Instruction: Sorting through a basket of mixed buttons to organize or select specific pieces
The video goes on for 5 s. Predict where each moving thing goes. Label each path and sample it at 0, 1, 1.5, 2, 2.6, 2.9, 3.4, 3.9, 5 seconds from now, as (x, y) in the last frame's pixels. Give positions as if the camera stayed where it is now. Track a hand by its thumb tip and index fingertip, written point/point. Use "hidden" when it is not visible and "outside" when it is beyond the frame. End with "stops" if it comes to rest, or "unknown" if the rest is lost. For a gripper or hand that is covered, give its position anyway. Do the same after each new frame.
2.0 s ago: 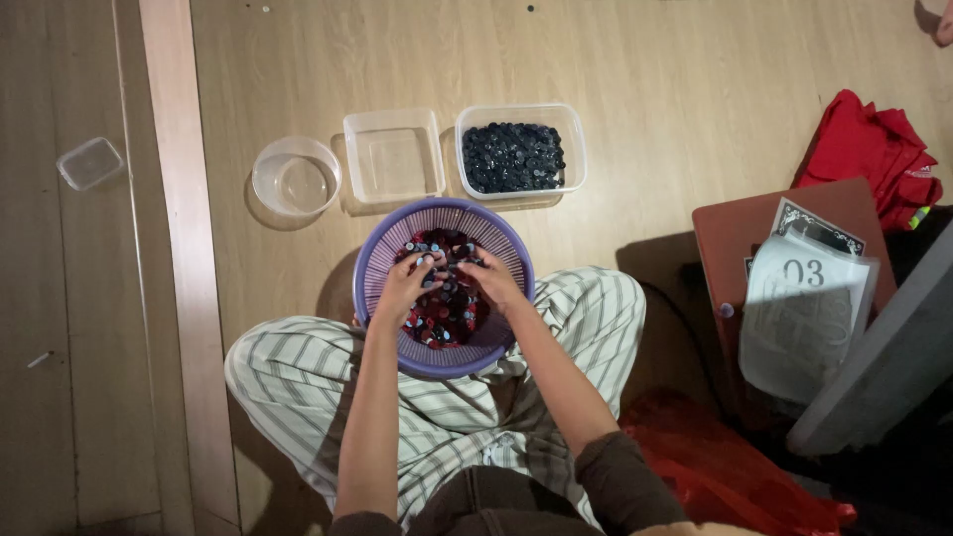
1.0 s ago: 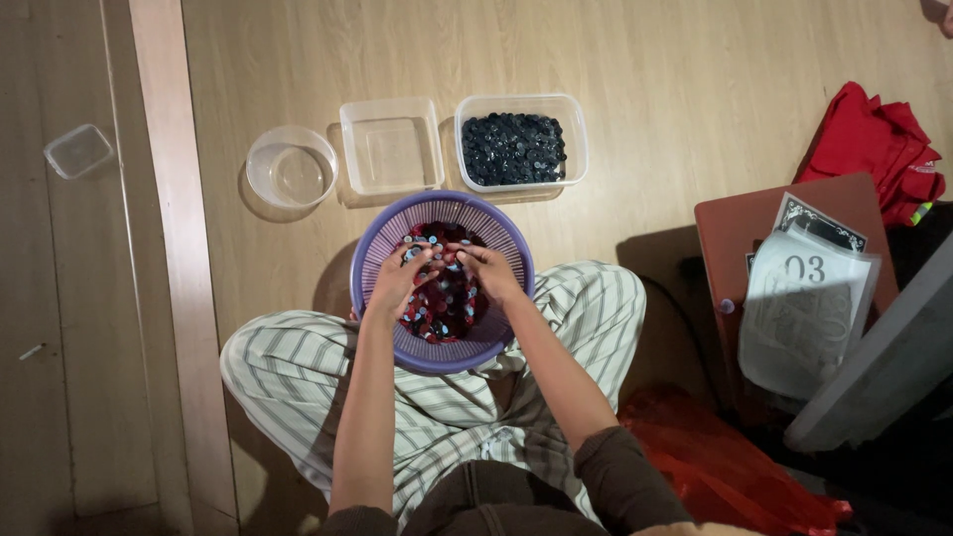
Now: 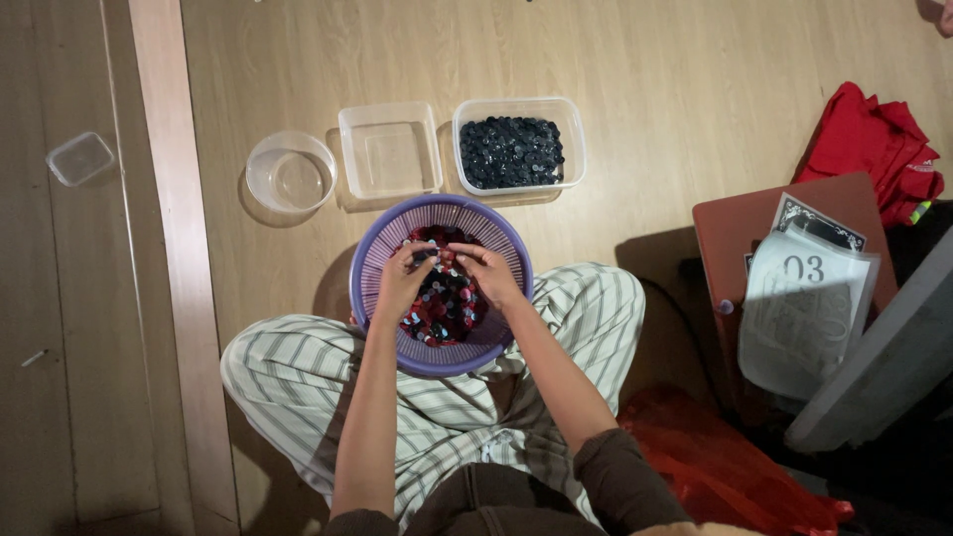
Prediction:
left hand: (435, 260)/(435, 243) (435, 258)/(436, 248) (441, 265)/(442, 254) (441, 272)/(445, 262) (422, 272)/(426, 263) (432, 314)/(421, 274) (442, 347)/(437, 308) (426, 267)/(414, 253) (402, 249)/(405, 241)
right hand: (456, 257)/(448, 240) (465, 249)/(457, 238) (451, 260)/(442, 250) (447, 266)/(442, 261) (513, 169)/(516, 151) (458, 272)/(457, 264) (429, 338)/(445, 307) (446, 263)/(449, 250) (469, 254)/(468, 233)

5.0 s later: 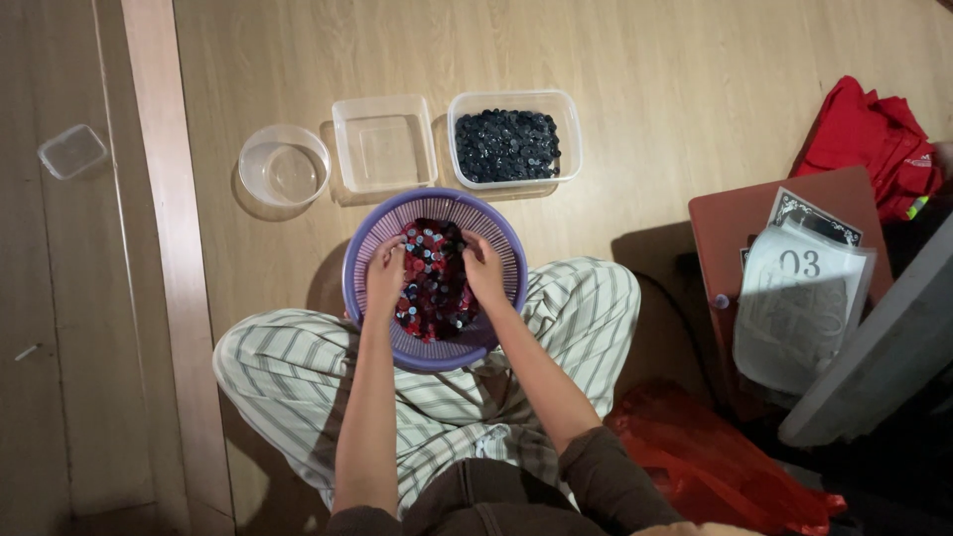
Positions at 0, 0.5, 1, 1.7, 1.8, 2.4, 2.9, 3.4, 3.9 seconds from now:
left hand: (398, 244)/(400, 236) (429, 256)/(422, 249) (417, 248)/(417, 245) (430, 274)/(424, 266) (431, 275)/(424, 269) (485, 207)/(473, 199) (425, 236)/(420, 226) (416, 282)/(408, 275) (391, 258)/(394, 272)
right hand: (465, 249)/(464, 228) (469, 254)/(465, 234) (431, 253)/(432, 237) (444, 250)/(450, 243) (452, 240)/(457, 237) (533, 206)/(535, 191) (487, 242)/(476, 232) (463, 256)/(459, 248) (423, 295)/(424, 293)

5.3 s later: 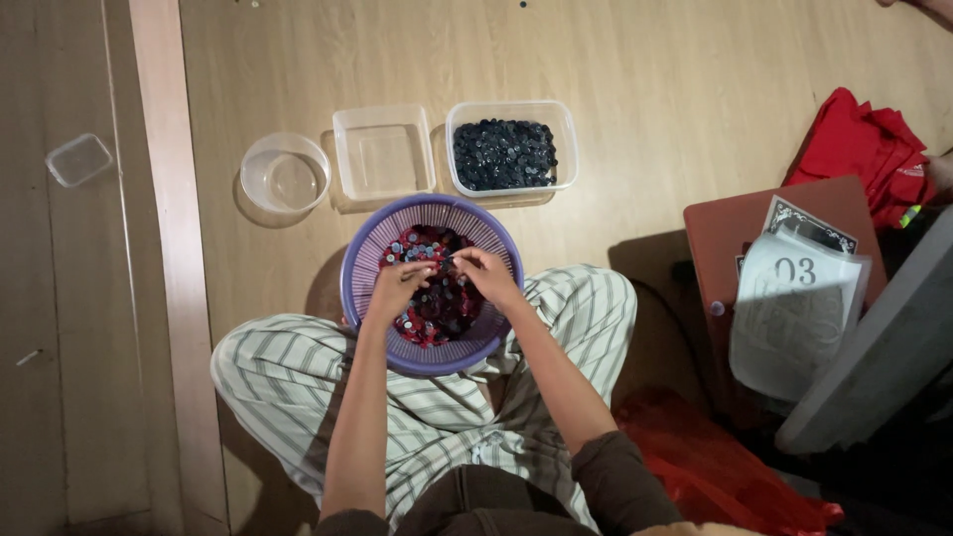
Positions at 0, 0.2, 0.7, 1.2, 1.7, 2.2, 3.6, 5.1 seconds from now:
left hand: (428, 273)/(436, 262) (417, 287)/(418, 279) (441, 271)/(441, 256) (426, 273)/(424, 262) (414, 271)/(410, 273) (451, 215)/(438, 211) (434, 260)/(433, 249) (427, 343)/(427, 295)
right hand: (454, 260)/(452, 255) (462, 242)/(462, 237) (501, 181)/(499, 175) (447, 251)/(441, 242) (441, 261)/(438, 254) (447, 253)/(446, 241) (449, 255)/(445, 243) (424, 290)/(436, 284)

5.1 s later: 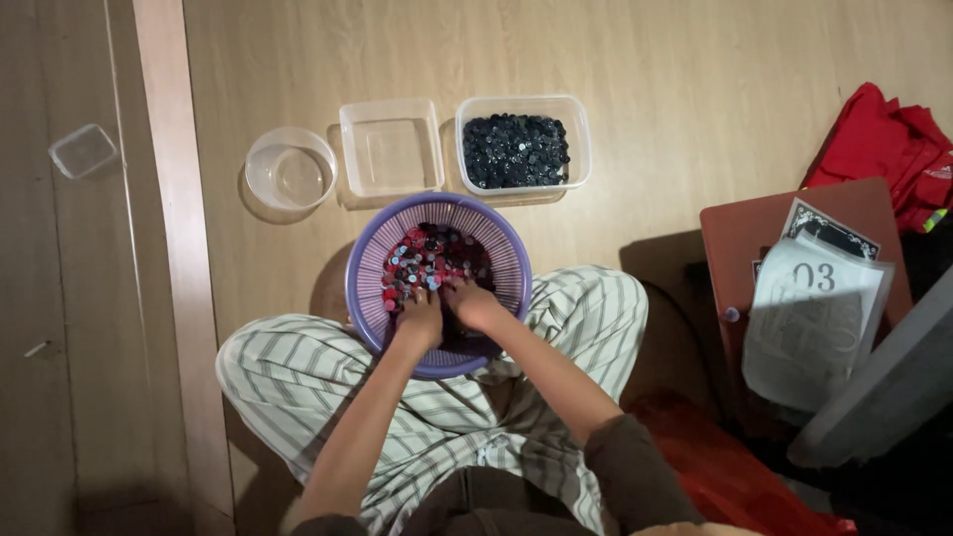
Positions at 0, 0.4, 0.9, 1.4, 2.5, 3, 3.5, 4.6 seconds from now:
mixed red and dark buttons: (438, 272) (440, 276) (443, 292) (450, 291) stops
left hand: (432, 342)/(434, 293) (440, 314)/(436, 303) (426, 291)/(425, 282) (435, 244)/(432, 239) (444, 263)/(444, 256) (434, 276)/(424, 260) (503, 165)/(497, 144) (447, 283)/(449, 270)
right hand: (431, 290)/(443, 283) (469, 295)/(470, 294) (435, 258)/(431, 250) (472, 272)/(471, 270) (467, 267)/(460, 261) (467, 262)/(467, 256) (500, 220)/(499, 198) (467, 273)/(455, 263)

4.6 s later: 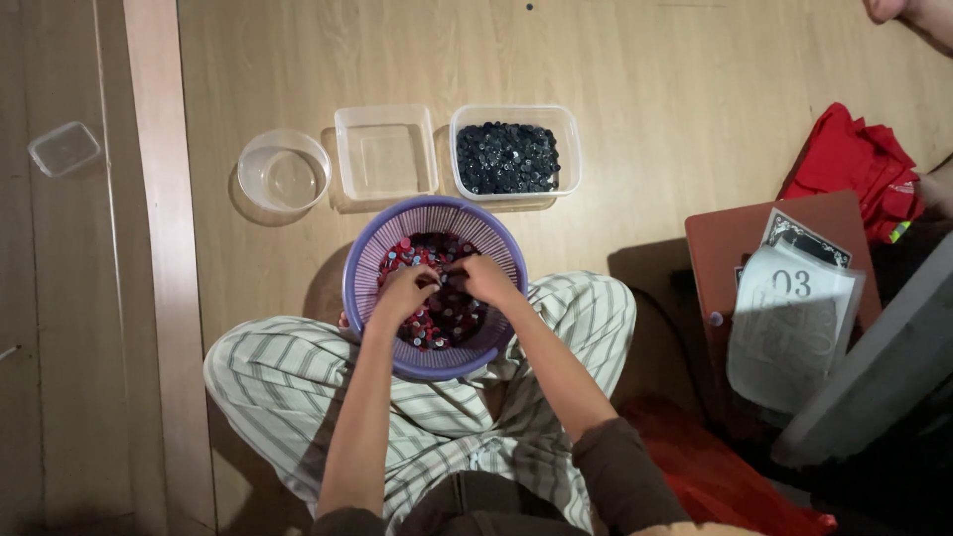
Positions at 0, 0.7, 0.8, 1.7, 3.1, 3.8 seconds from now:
left hand: (437, 288)/(439, 275) (442, 285)/(441, 274) (443, 288)/(441, 277) (440, 271)/(435, 265) (436, 307)/(423, 284) (413, 270)/(414, 254)
right hand: (457, 277)/(445, 268) (448, 280)/(442, 271) (450, 281)/(443, 272) (497, 203)/(497, 183) (429, 311)/(441, 282) (449, 272)/(451, 250)

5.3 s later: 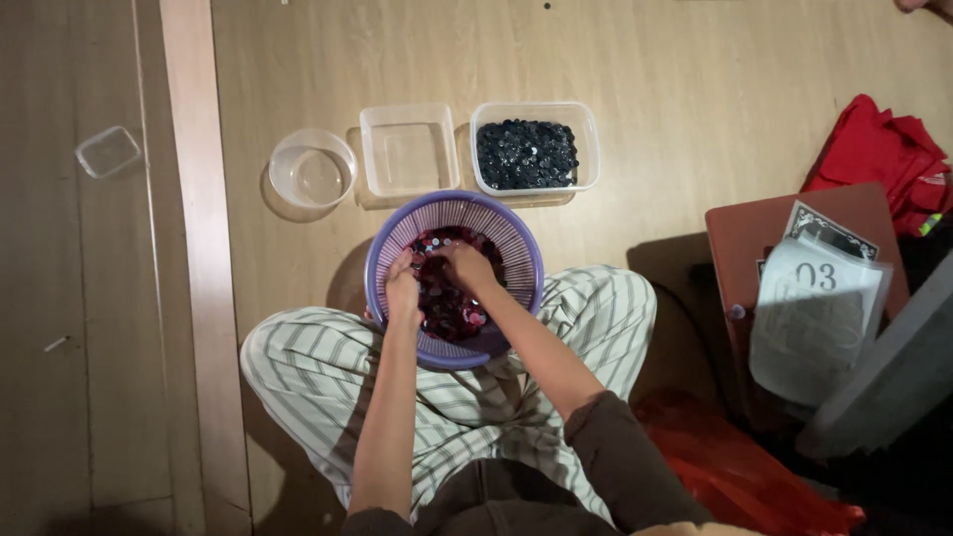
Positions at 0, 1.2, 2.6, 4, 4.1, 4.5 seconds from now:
left hand: (409, 269)/(408, 249) (429, 279)/(432, 268) (483, 197)/(474, 185) (427, 275)/(434, 268) stops
right hand: (444, 265)/(432, 254) (461, 278)/(459, 277) (468, 255)/(463, 242) (463, 267)/(455, 260) (470, 269)/(463, 265) (471, 279)/(473, 262)

